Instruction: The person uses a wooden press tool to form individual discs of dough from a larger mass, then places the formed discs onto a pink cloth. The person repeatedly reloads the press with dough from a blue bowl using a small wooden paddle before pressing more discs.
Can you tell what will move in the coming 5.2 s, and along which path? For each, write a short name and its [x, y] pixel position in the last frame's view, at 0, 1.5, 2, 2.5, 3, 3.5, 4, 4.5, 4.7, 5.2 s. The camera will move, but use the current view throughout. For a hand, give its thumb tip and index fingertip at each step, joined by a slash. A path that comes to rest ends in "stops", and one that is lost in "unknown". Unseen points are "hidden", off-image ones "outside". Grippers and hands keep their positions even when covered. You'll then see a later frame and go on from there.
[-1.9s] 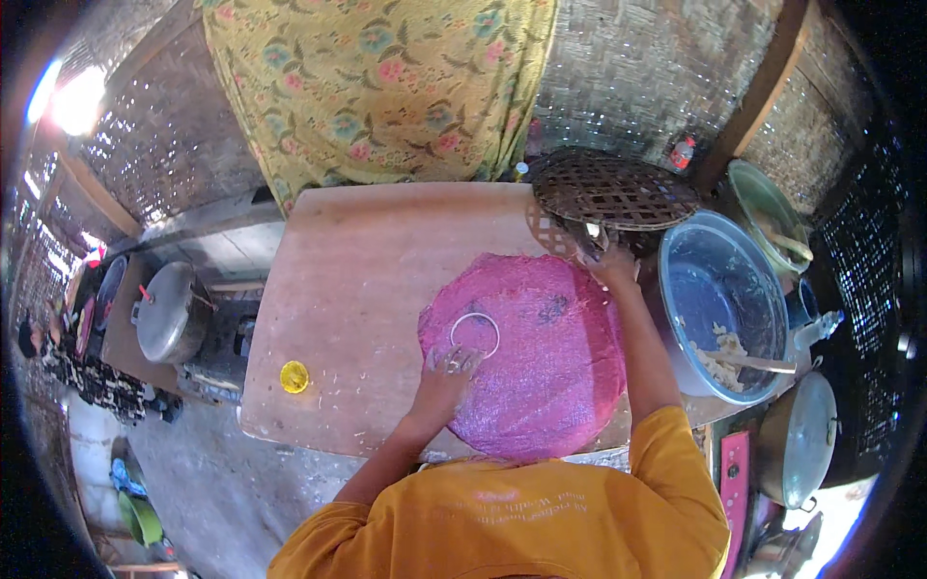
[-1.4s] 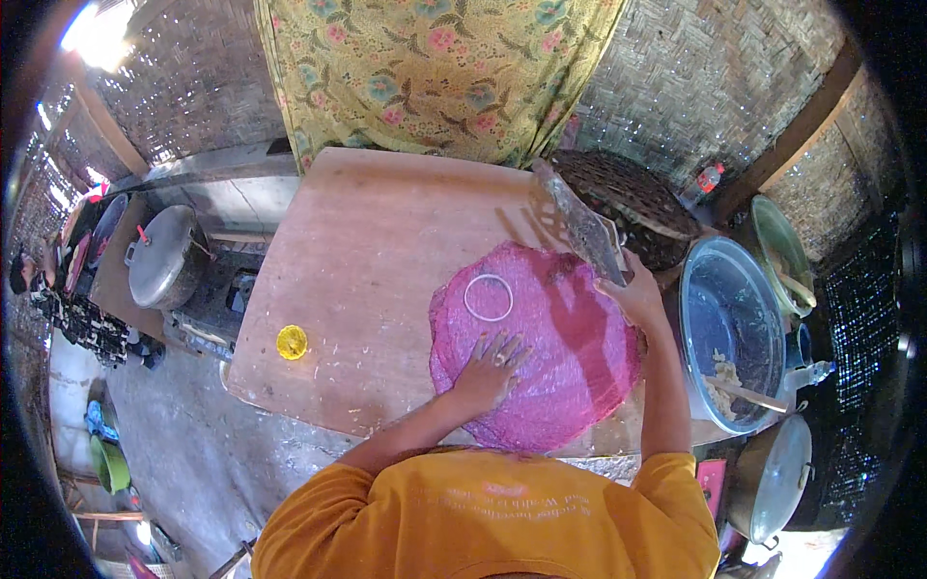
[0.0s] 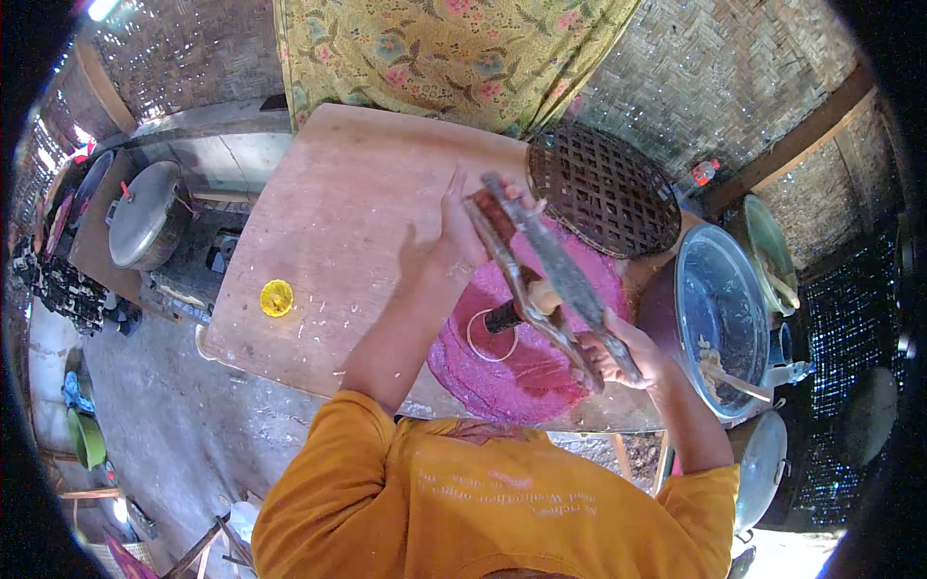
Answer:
wooden dough press: [550, 282] [523, 306] [518, 301] [401, 275] [356, 304] [356, 305] [360, 308] [530, 309] [572, 304] [565, 315]
white ring mold: [492, 334] [492, 334] [492, 334] [492, 334] [492, 334] [495, 335] [543, 351] stops
left hand: [454, 163]/[502, 181] [441, 214]/[470, 228] [422, 214]/[434, 234] [229, 165]/[296, 226] [241, 196]/[305, 265] [245, 196]/[306, 267] [243, 208]/[310, 265] [400, 150]/[478, 206] [478, 187]/[513, 221] [488, 222]/[512, 246]
right hand: [609, 308]/[576, 347] [561, 341]/[565, 374] [553, 314]/[510, 323] [525, 352]/[528, 335] [524, 338]/[528, 334] [500, 367]/[501, 308] [539, 380]/[564, 323] [598, 365]/[557, 331] [619, 319]/[582, 361] [608, 327]/[597, 373]

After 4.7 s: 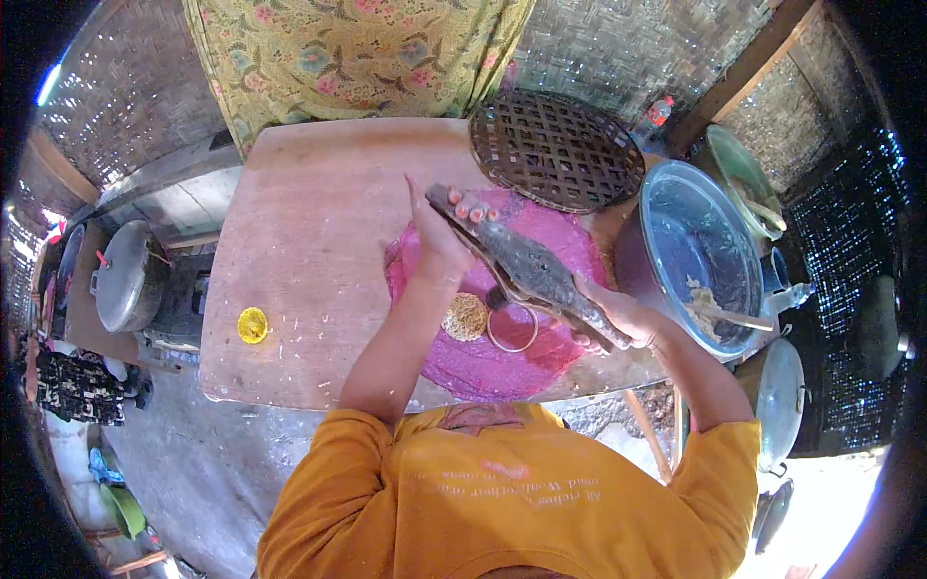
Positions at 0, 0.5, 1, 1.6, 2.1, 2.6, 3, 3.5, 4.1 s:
wooden dough press: [527, 269] [529, 282] [540, 298] [522, 263] [455, 253] [353, 355] [386, 352] [459, 340] [634, 339]
left hand: [406, 175]/[447, 200] [433, 206]/[461, 224] [446, 212]/[465, 237] [408, 202]/[428, 217] [256, 114]/[299, 170] [158, 269]/[242, 349] [195, 235]/[259, 316] [479, 376]/[478, 343] [577, 371]/[590, 356]
right hand: [583, 274]/[556, 325] [575, 285]/[578, 334] [593, 298]/[573, 350] [546, 318]/[522, 323] [571, 290]/[547, 280] [550, 328]/[539, 319] [539, 322]/[530, 308] [525, 380]/[521, 359] [683, 360]/[696, 259]

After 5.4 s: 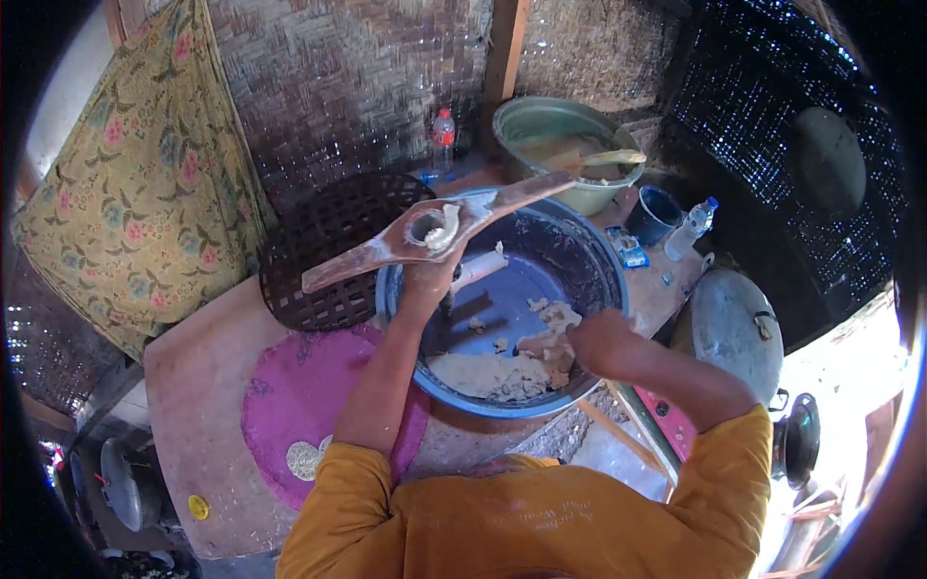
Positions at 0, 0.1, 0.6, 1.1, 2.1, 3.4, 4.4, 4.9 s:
wooden dough press: [435, 232] [430, 239] [449, 252] [456, 210] [428, 256] [433, 270] [447, 233] [439, 225]
small wooden paddle: [553, 342] [556, 332] [502, 345] [586, 355] [676, 300] [680, 291] [558, 310] [534, 273]
left hand: [464, 238]/[456, 213] [461, 242]/[451, 221] [489, 260]/[480, 237] [500, 221]/[476, 179] [498, 260]/[479, 217] [491, 270]/[468, 242] [496, 221]/[467, 196] [469, 211]/[442, 196]
right hand: [581, 350]/[578, 339] [588, 327]/[579, 318] [516, 362]/[506, 351] [639, 366]/[617, 348] [722, 337]/[717, 299] [715, 328]/[699, 298] [582, 327]/[583, 286] [577, 315]/[559, 295]

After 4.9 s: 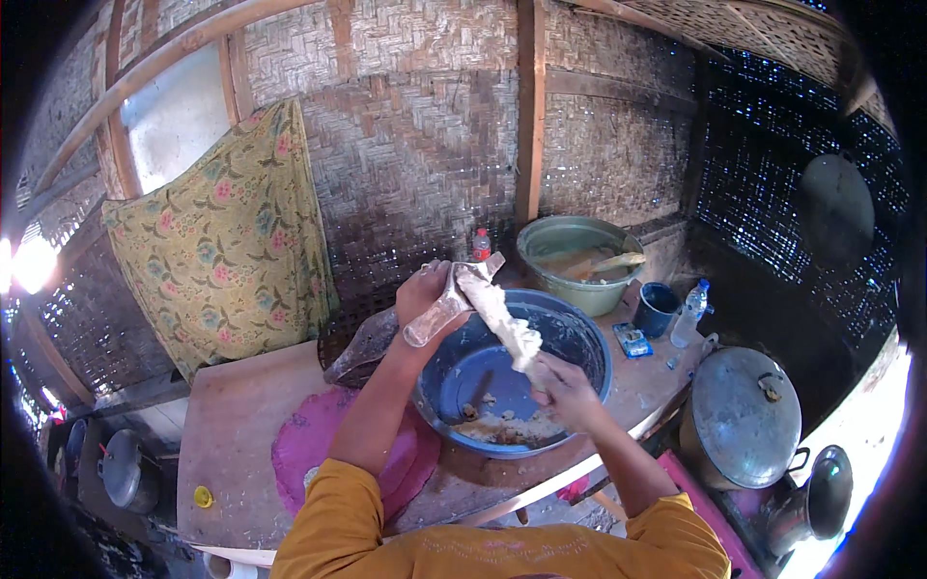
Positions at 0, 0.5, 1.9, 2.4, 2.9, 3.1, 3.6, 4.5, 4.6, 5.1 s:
wooden dough press: [449, 300] [293, 292] [314, 448] [309, 433] [364, 445] [359, 451] [347, 447] [307, 438] [270, 447] [228, 512]
small wooden paddle: [513, 336] [569, 404] stops
left hand: [469, 292]/[451, 281] [289, 286]/[297, 287] [312, 501]/[316, 459] [221, 362]/[256, 325] [306, 408]/[312, 400] [300, 418]/[307, 409] [290, 409]/[299, 402] [227, 414]/[232, 408] [190, 419]/[197, 418] [144, 473]/[185, 507]
right hand: [545, 368]/[536, 356] [488, 389]/[467, 372] [367, 470]/[353, 474] [380, 451]/[355, 483] [400, 449]/[406, 480] [388, 458]/[397, 483] [368, 454]/[385, 479] [387, 490]/[384, 471] [383, 491]/[366, 468] [374, 504]/[348, 462]

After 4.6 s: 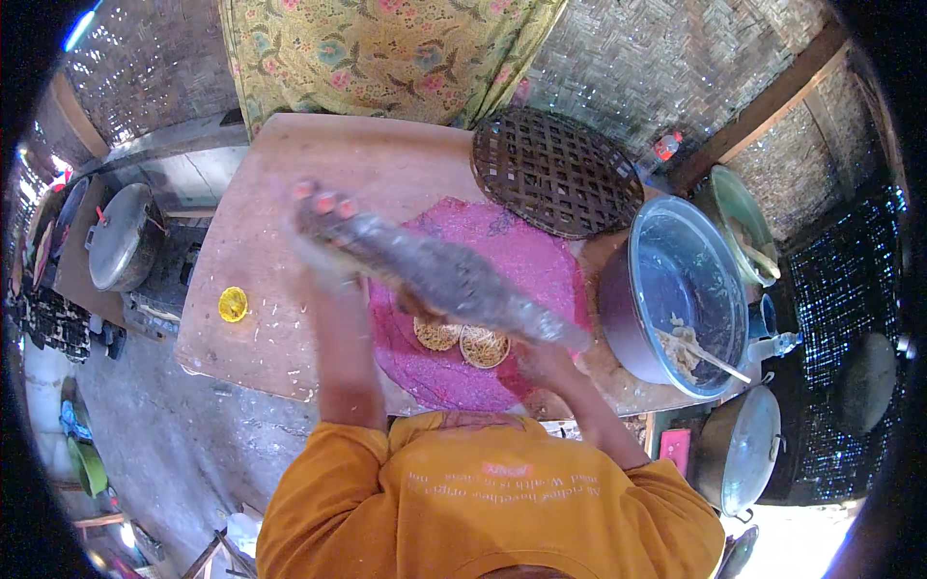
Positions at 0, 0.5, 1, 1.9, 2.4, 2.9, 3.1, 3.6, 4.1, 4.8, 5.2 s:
wooden dough press: [439, 278] [355, 412] [368, 410] [489, 312] [640, 282] [681, 257] [679, 260] [645, 267] [559, 262] [378, 270] [365, 278]
white ring mold: [484, 343] [485, 341] [488, 342] [534, 329] [534, 329] [519, 326] [454, 331] [419, 329] [369, 333] stops
round pink cloth: [478, 307] [478, 307] [478, 307] [478, 307] [476, 303] [475, 291] [445, 286] [427, 287] stops
left hand: [280, 190]/[305, 193] [159, 320]/[255, 404] [167, 319]/[272, 398] [359, 158]/[451, 177] [427, 377]/[396, 342] [413, 346]/[392, 305] [346, 303]/[341, 265] [366, 339]/[356, 339] [343, 288]/[313, 262] [268, 205]/[293, 195] [257, 232]/[275, 228]
right hand: [507, 358]/[501, 323] [494, 372]/[488, 309] [497, 370]/[496, 309] [551, 438]/[484, 385] [626, 392]/[574, 321] [664, 373]/[607, 290] [668, 369]/[612, 290] [638, 382]/[583, 311] [602, 365]/[529, 324] [466, 284]/[441, 322] [432, 307]/[440, 321]

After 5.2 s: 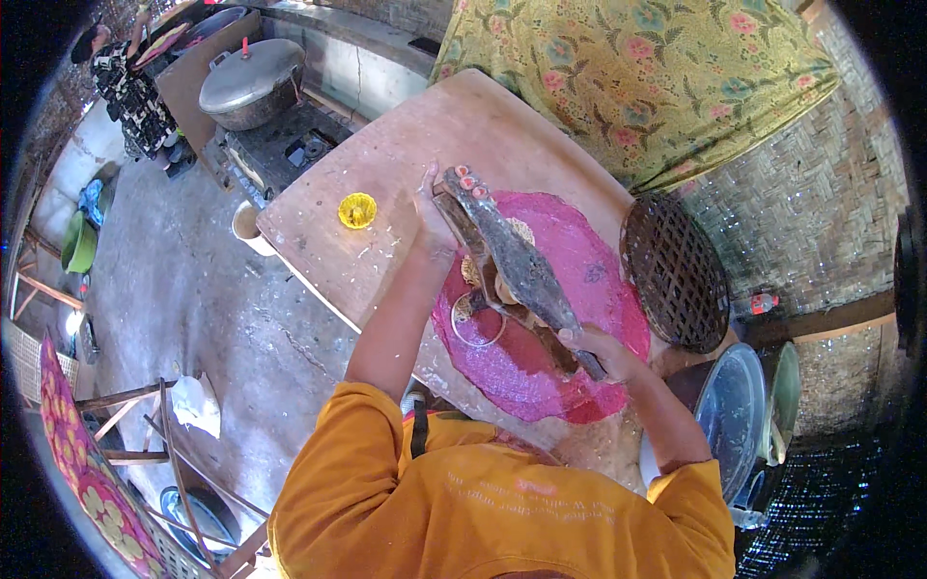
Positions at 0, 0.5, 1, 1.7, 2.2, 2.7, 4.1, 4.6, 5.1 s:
wooden dough press: [517, 272] [516, 299] [511, 293] [438, 256] [355, 312] [373, 315] [556, 320] [538, 323] [549, 343]
white ring mold: [478, 318] [478, 318] [478, 318] [478, 318] [478, 318] [479, 318] [515, 360] stops
left hand: [433, 164]/[457, 173] [437, 192]/[457, 200] [426, 177]/[444, 188] [270, 172]/[306, 201] [168, 236]/[283, 285] [209, 236]/[320, 296] [444, 163]/[504, 210] [454, 212]/[480, 237] [461, 236]/[491, 263]
right hand: [562, 333]/[549, 346] [560, 354]/[560, 377] [560, 336]/[553, 367] [505, 330]/[502, 319] [510, 330]/[511, 326] [488, 327]/[500, 303] [606, 351]/[553, 367] [579, 335]/[567, 376] [585, 357]/[579, 401]

